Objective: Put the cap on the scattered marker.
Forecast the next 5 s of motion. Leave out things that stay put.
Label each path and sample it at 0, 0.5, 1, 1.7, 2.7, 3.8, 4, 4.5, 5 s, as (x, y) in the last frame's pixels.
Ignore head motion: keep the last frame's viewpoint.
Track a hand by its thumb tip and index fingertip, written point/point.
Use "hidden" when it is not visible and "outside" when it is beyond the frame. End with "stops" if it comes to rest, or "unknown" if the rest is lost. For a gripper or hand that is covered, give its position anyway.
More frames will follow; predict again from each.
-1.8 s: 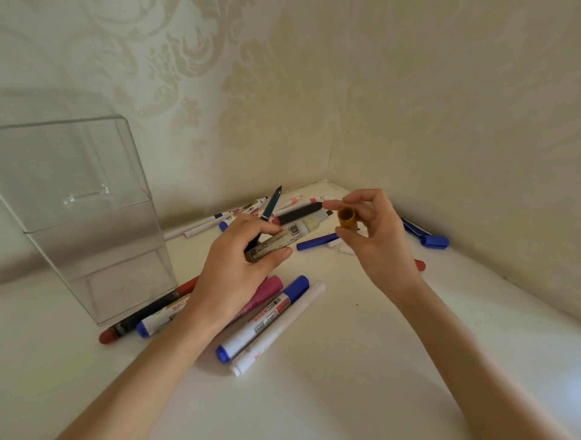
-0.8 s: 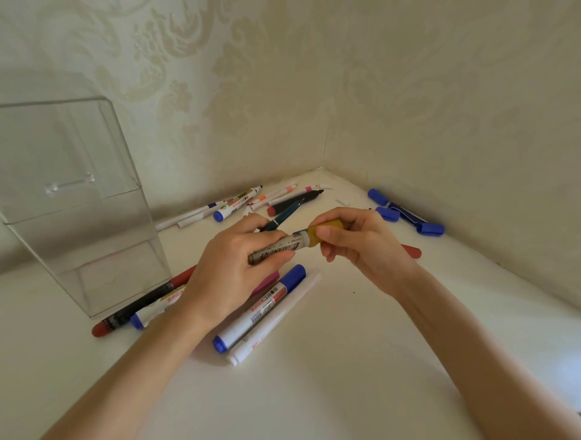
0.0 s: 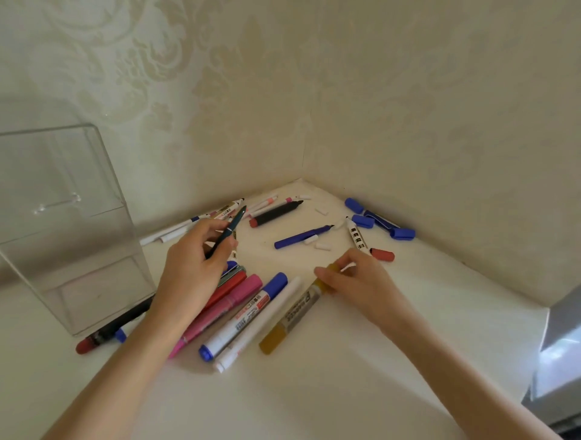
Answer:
gold paint marker: (296, 311) (273, 313) stops
gold marker cap: (327, 275) (300, 279) stops
slim dark teal pen: (226, 232) (217, 227) (221, 235) (194, 241) stops
white whiteboard marker with gold label: (357, 237) (357, 237) (333, 227) (288, 222) (271, 208) (276, 234) (284, 231) (287, 236) (307, 246)
blue marker cap: (362, 220) (362, 220) (362, 220) (362, 220) (324, 209) (318, 218) (322, 216) (316, 221) (323, 235)
left hand: (233, 234)/(236, 222) (217, 233)/(217, 227) (221, 233)/(223, 227) (286, 234)/(284, 222) (274, 229)/(280, 216) (280, 242)/(286, 225) (291, 239)/(297, 232) (293, 242)/(297, 244) (309, 242)/(311, 269)
right hand: (314, 265)/(329, 269) (324, 230)/(336, 240) (337, 227)/(344, 230) (294, 230)/(290, 228) (321, 216)/(314, 206) (322, 212)/(316, 210) (322, 209)/(323, 201) (315, 217)/(320, 215) (320, 227)/(320, 226)

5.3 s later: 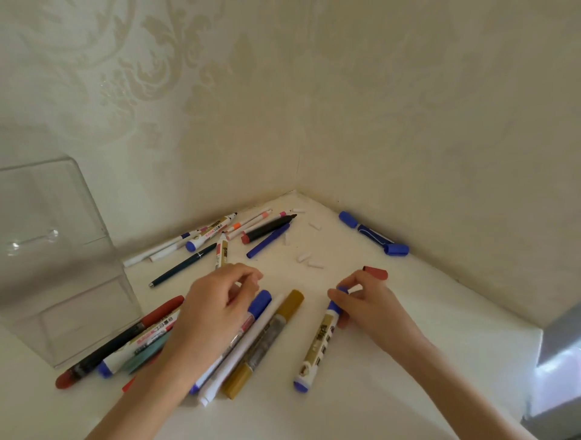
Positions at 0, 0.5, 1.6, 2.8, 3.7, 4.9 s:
slim dark teal pen: (183, 265) (183, 265) (183, 265) (205, 270) (170, 295) (170, 295)
white whiteboard marker with gold label: (317, 348) (289, 351) stops
blue marker cap: (338, 301) (307, 303) stops
blue fountain pen: (269, 240) (269, 240) (269, 240) (269, 240) (291, 260) (245, 261)
dark blue pen cap with wire clip: (374, 236) (365, 229) (351, 213) (323, 264) (339, 266) (339, 266)
black marker with red end: (268, 229) (268, 229) (268, 229) (268, 229) (271, 244) (232, 220)
blue marker cap: (349, 220) (349, 220) (342, 210) (310, 232) stops
white whiteboard marker with gold label: (211, 232) (211, 232) (211, 232) (211, 232) (223, 244) hidden
left hand: (259, 276)/(265, 271) (253, 278)/(261, 276) (205, 227)/(200, 216) (210, 269)/(207, 267) (212, 248)/(210, 240) (263, 245)/(258, 250)
right hand: (326, 288)/(334, 291) (374, 228)/(376, 228) (344, 218)/(350, 220) (324, 266)/(317, 258) (278, 258)/(297, 263) (361, 243)/(354, 245)

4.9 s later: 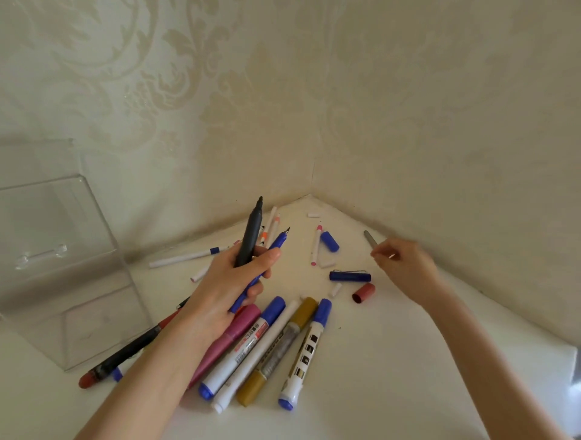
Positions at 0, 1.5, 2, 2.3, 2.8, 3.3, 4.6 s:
blue fountain pen: (261, 269) (289, 264) (285, 284) (284, 281) (340, 321) (323, 356) (323, 356)
dark blue pen cap with wire clip: (350, 276) (331, 248) (315, 268) (312, 264) (364, 285) (335, 316) (335, 316)
black marker with red end: (250, 236) (265, 252) (273, 262) (270, 253) (277, 256) (295, 271) (301, 292)
red marker cap: (364, 293) (364, 293) (364, 293) (364, 293) (364, 293) (365, 290) (343, 285)
left hand: (278, 252)/(272, 256) (285, 272)/(284, 269) (291, 284)/(290, 283) (290, 280)/(288, 279) (272, 252)/(283, 260) (286, 270)/(288, 274) (307, 294)/(311, 285)
right hand: (377, 250)/(370, 252) (323, 252)/(323, 244) (321, 269)/(305, 260) (313, 264)/(309, 253) (357, 273)/(367, 269) (373, 289)/(361, 271) (342, 281)/(329, 273)

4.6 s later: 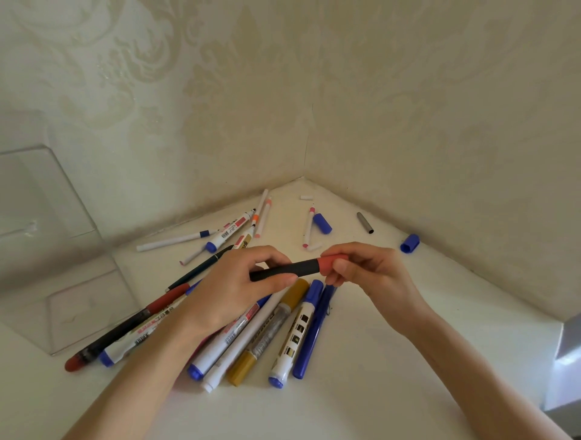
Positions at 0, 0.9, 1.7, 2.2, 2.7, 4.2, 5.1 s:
black marker with red end: (289, 269) (353, 334) (343, 344) stops
red marker cap: (333, 264) (364, 282) (354, 288) stops
white whiteboard marker with gold label: (243, 239) (243, 239) (243, 239) (253, 225) (264, 234) (272, 242) (378, 314)
blue marker cap: (322, 223) (322, 223) (326, 222) (324, 221) (318, 226) (315, 237) (384, 273)
left hand: (297, 274)/(301, 266) (258, 247)/(264, 245) (232, 235)/(229, 239) (250, 233)/(251, 224) (265, 243)/(270, 230) (279, 253)/(282, 235) (268, 244)/(274, 239)
right hand: (333, 262)/(320, 254) (342, 263)/(355, 268) (328, 224)/(331, 221) (323, 228)/(321, 215) (320, 237)/(317, 218) (314, 246)/(307, 226) (376, 254)/(384, 258)

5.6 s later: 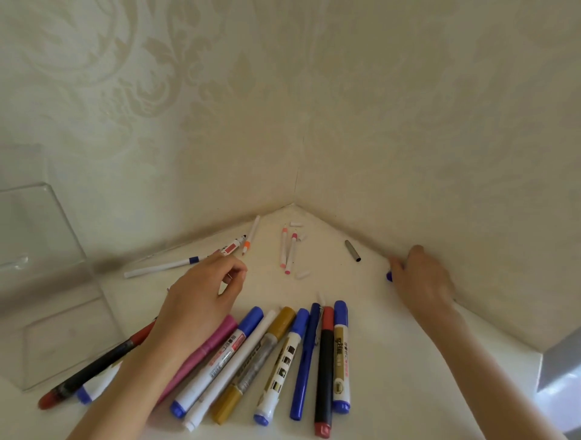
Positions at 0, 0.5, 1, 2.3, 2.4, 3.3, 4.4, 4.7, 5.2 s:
white whiteboard marker with gold label: (231, 247) (231, 247) (228, 247) (254, 289) (254, 287) (373, 355) (357, 382) stops
blue marker cap: (390, 276) (349, 265) (335, 259) (295, 261) (295, 260) (373, 304) hidden hidden hidden
thin white pen with coral band: (283, 248) (283, 248) (283, 248) (283, 248) (283, 248) (283, 248) (264, 245) (236, 237) (231, 265)
thin white pen with pink band: (291, 253) (291, 253) (291, 253) (291, 253) (291, 253) (291, 253) (273, 247) (260, 253) (227, 271)
left hand: (243, 269)/(249, 270) (196, 257)/(202, 250) (225, 246)/(220, 245) (273, 285)/(274, 283) (275, 285)/(275, 287) (244, 270)/(251, 260) (232, 268)/(244, 266) (238, 252)/(248, 250) (233, 246)/(248, 244)
right hand: (398, 256)/(410, 265) (345, 258)/(347, 253) (334, 253)/(336, 244) (299, 258)/(301, 250) (300, 258)/(302, 250) (364, 296)/(364, 293) (273, 256)/(281, 265) (242, 250)/(255, 276) (240, 280)/(226, 296)

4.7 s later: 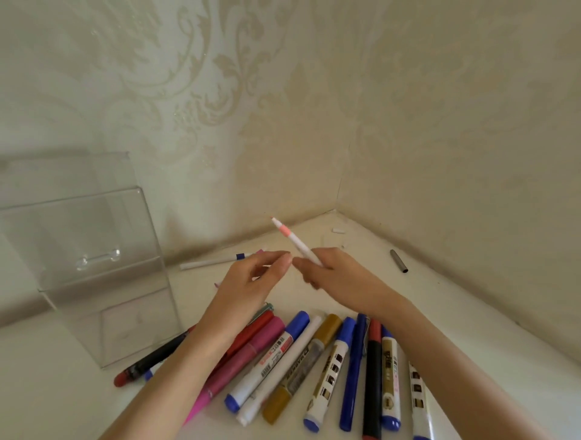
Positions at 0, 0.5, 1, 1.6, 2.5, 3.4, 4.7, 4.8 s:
thin white pen with coral band: (298, 242) (295, 269) (277, 255) (310, 270) (322, 277) (330, 273) (474, 330) (474, 330)
thin white pen with pink band: (313, 259) (289, 274) (261, 248) (282, 265) (296, 272) (310, 272) (311, 283) (315, 285)
small white pen cap: hidden hidden hidden (354, 269) (354, 261) (343, 257) hidden hidden
small white pen cap: hidden (345, 246) (345, 246) (345, 246) hidden hidden (357, 269) (358, 270)
left hand: (290, 256)/(299, 255) (287, 251)/(301, 249) (275, 248)/(292, 247) (301, 276)/(298, 280) (314, 284)/(311, 285) (322, 278)/(320, 291) (312, 289)/(320, 289) (317, 291)/(326, 290)
right hand: (292, 255)/(305, 280) (291, 284)/(276, 299) (317, 265)/(300, 275) (350, 272)/(349, 267) (362, 252)/(354, 253) (344, 250)/(345, 251) (350, 271)/(356, 263) (352, 275)/(354, 265)

